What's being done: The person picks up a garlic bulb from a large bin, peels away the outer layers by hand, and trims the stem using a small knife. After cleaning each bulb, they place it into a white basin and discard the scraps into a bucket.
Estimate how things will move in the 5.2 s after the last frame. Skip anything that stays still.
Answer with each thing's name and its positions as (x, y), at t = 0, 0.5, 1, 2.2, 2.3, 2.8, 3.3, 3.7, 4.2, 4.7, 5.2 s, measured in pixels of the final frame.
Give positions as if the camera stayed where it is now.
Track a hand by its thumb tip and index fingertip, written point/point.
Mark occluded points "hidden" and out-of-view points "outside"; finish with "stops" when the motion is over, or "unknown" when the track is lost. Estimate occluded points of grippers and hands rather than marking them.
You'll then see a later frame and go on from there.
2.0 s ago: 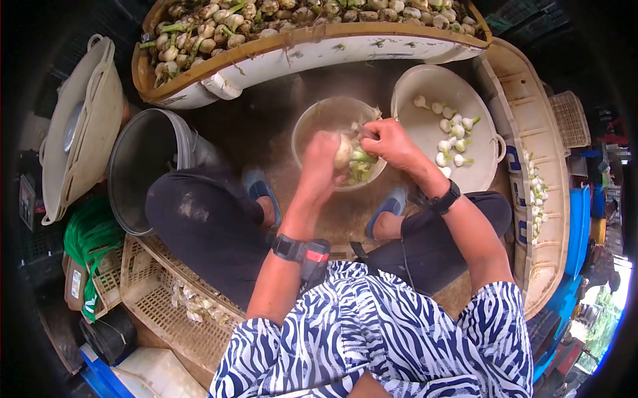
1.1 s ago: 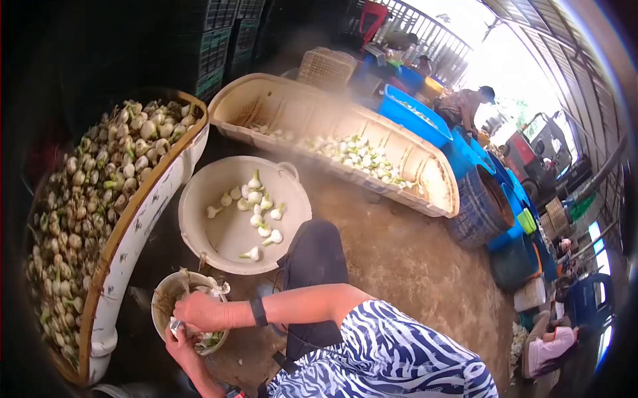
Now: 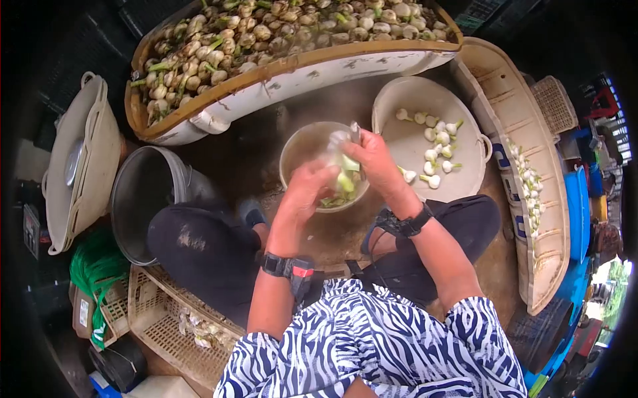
small metal knife: (356, 136) (348, 137) (329, 144) (332, 158) (336, 143) (426, 118) (420, 97) (301, 35) (305, 51) (309, 70) hidden
garlic bulb with green stem: (338, 157) (302, 149) (309, 151) (314, 154) (317, 147) (392, 113) (391, 97) hidden hidden hidden hidden
left hand: (334, 167)/(339, 164) (299, 155)/(302, 141) (312, 157)/(305, 145) (299, 152)/(308, 145) (311, 154)/(320, 147) (341, 152)/(334, 144) (319, 149)/(322, 138) (331, 157)/(331, 151) (324, 136)/(321, 140) (316, 152)/(314, 147) (326, 150)/(326, 149)
right hand: (342, 141)/(336, 139) (339, 147)/(346, 134) (326, 149)/(328, 144) (323, 159)/(316, 132) (323, 147)/(317, 135) (410, 102)/(405, 102) (407, 92)/(407, 87) (303, 38)/(307, 34) (286, 60)/(288, 56) (315, 78)/(313, 74) (207, 75)/(207, 71)

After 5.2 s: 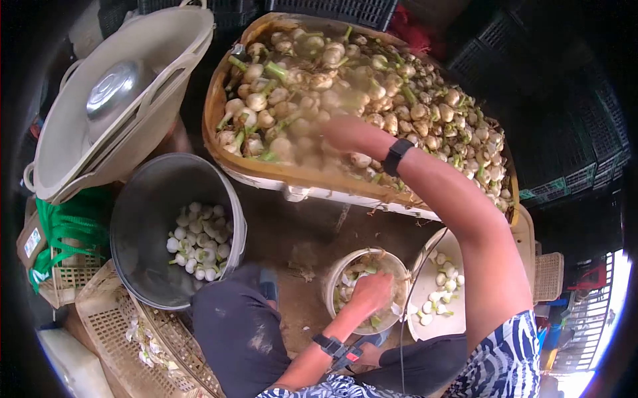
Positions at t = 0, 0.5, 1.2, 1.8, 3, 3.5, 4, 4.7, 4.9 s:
small metal knife: hidden hidden (387, 202) hidden (419, 315) (419, 311) (404, 327) (417, 308) (415, 317)
garlic bulb with green stem: hidden hidden (378, 211) (396, 299) (401, 313) (406, 319) (398, 315) (400, 321) (400, 316)
left hand: (387, 287)/(384, 283) (383, 283)/(384, 267) (350, 242)/(364, 237) (396, 286)/(398, 287) (404, 314)/(405, 312) (407, 322)/(409, 312) (400, 319)/(402, 307) (399, 326)/(406, 313) (398, 324)/(406, 307)
right hand: (329, 140)/(328, 132) (350, 154)/(345, 144) (377, 226)/(379, 198) (415, 315)/(415, 312) (416, 320)/(417, 315) (414, 318)/(415, 312) (410, 326)/(411, 323) (413, 313)/(415, 308) (412, 320)/(413, 313)

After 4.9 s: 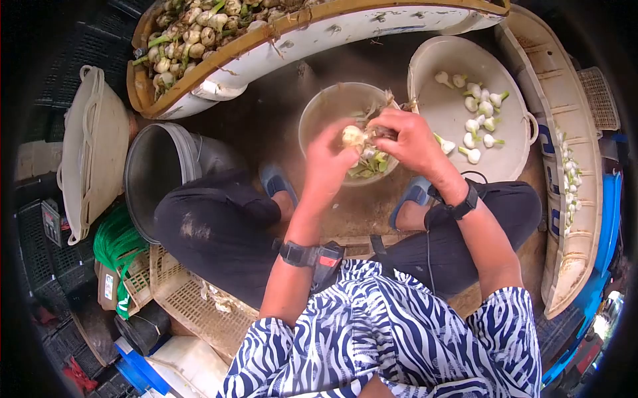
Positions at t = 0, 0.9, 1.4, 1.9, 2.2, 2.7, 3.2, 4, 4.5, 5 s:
small metal knife: (382, 132) (378, 135) (381, 120) (383, 115) (363, 130) (360, 105) (363, 102) (360, 135) (366, 124) (368, 60)
garlic bulb with green stem: (354, 137) (354, 140) (356, 134) (328, 125) (323, 126) (306, 119) (308, 126) hidden hidden hidden
left hand: (357, 149)/(357, 124) (364, 150)/(358, 131) (356, 141)/(359, 129) (329, 136)/(333, 115) (327, 135)/(322, 118) (295, 129)/(302, 110) (308, 129)/(313, 110) (191, 71)/(200, 61) (227, 15)/(216, 13) (276, 4)/(280, 1)
right hand: (379, 138)/(375, 128) (375, 140)/(370, 130) (365, 128)/(364, 126) (382, 122)/(382, 109) (340, 127)/(350, 141) (344, 117)/(348, 114) (349, 108)/(357, 113) (365, 141)/(360, 134) (372, 128)/(369, 123) (375, 66)/(365, 54)

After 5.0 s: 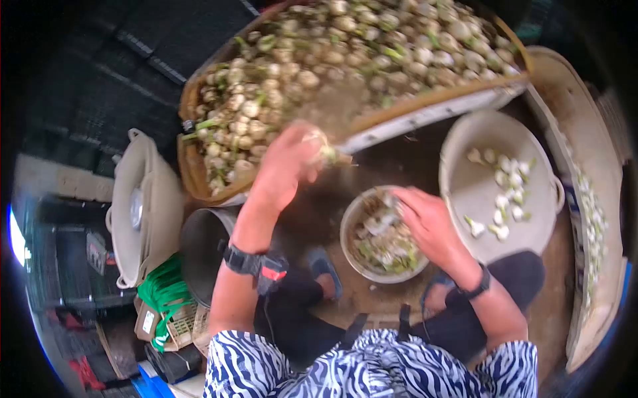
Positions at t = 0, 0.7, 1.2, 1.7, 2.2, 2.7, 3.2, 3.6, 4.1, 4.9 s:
small metal knife: (397, 203) (405, 228) (410, 244) (410, 239) (423, 235) (415, 234) (418, 232) (408, 244) (411, 244) (398, 235)
garlic bulb with green stem: (318, 147) (380, 229) (388, 242) (383, 245) (387, 248) (379, 248) (377, 243) (386, 245) (376, 238) (372, 234)
left hand: (315, 142)/(319, 132) (386, 230)/(386, 218) (390, 243)/(391, 231) (386, 260)/(387, 233) (389, 252)/(391, 238) (385, 250)/(384, 236) (373, 248)/(379, 232) (387, 253)/(382, 236) (369, 242)/(373, 227) (354, 237)/(360, 243)
right hand: (403, 211)/(395, 195) (425, 228)/(426, 224) (407, 252)/(415, 248) (403, 249)/(402, 242) (413, 229)/(408, 224) (400, 240)/(403, 241) (402, 242)/(406, 231) (405, 246)/(413, 244) (396, 261)/(392, 238) (395, 228)/(389, 222)

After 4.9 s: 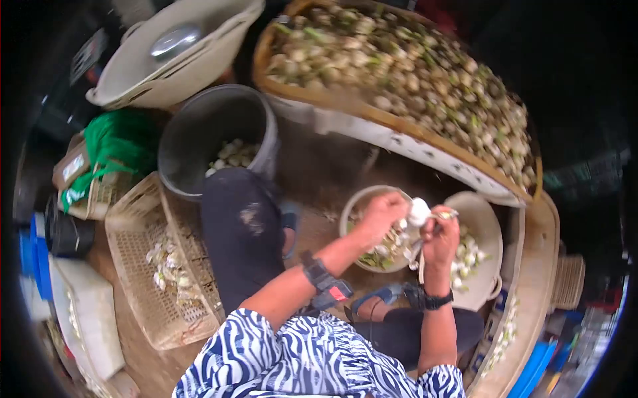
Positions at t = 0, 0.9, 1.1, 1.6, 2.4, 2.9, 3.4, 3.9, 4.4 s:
small metal knife: (439, 223) hidden hidden (413, 170) (416, 209) (417, 231) (420, 225) (434, 242) (419, 220)
garlic bulb with green stem: hidden hidden hidden (396, 169) (401, 226) (400, 225) (398, 222) (402, 223) (402, 217)
left hand: (409, 205)/(407, 212) (391, 215)/(390, 216) (386, 210)/(387, 209) (377, 174)/(388, 176) (403, 221)/(404, 223) (402, 230)/(403, 223) (403, 228)/(404, 217) (402, 221)/(409, 220) (403, 222)/(405, 214)
right hand: (440, 217)/(438, 210) (408, 113)/(410, 110) (405, 119)/(408, 112) (412, 179)/(420, 175) (420, 235)/(422, 237) (412, 234)/(415, 235) (414, 227)/(411, 226) (446, 215)/(442, 210) (414, 222)/(416, 218)

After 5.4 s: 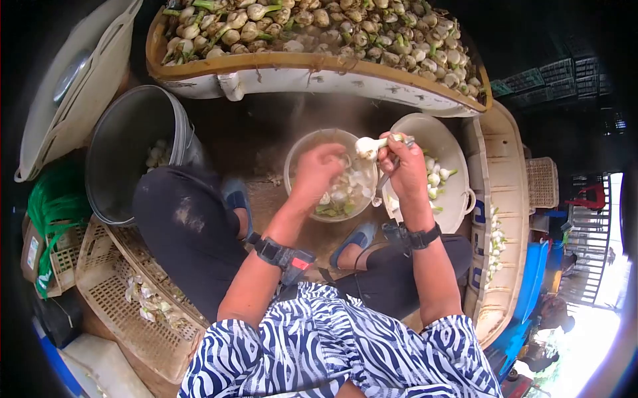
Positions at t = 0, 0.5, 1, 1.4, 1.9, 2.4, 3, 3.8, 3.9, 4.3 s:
small metal knife: (393, 167) (388, 172) hidden hidden hidden (370, 178) (371, 174) (371, 170) (372, 168) (374, 165)
garlic bulb with green stem: (367, 148) (364, 149) (127, 136) hidden hidden hidden hidden hidden hidden hidden
garlic bulb with green stem: hidden hidden hidden hidden (370, 37) (343, 155) (338, 168) (355, 174) (354, 170) (350, 170)
left hand: (349, 164)/(347, 150) (310, 139)/(317, 133) (336, 178)/(331, 168) (348, 167)/(346, 158) (344, 152)/(338, 137) (344, 156)/(340, 143) (341, 176)/(339, 152) (353, 179)/(358, 157) (356, 177)/(355, 152) (353, 171)/(354, 149)
right hand: (389, 137)/(381, 137) (389, 141)/(383, 140) (278, 58)/(269, 52) (355, 48)/(347, 44) (368, 47)/(369, 42) (359, 161)/(352, 159) (375, 169)/(374, 168) (365, 173)/(366, 174) (368, 173)/(367, 173) (369, 172)/(367, 166)

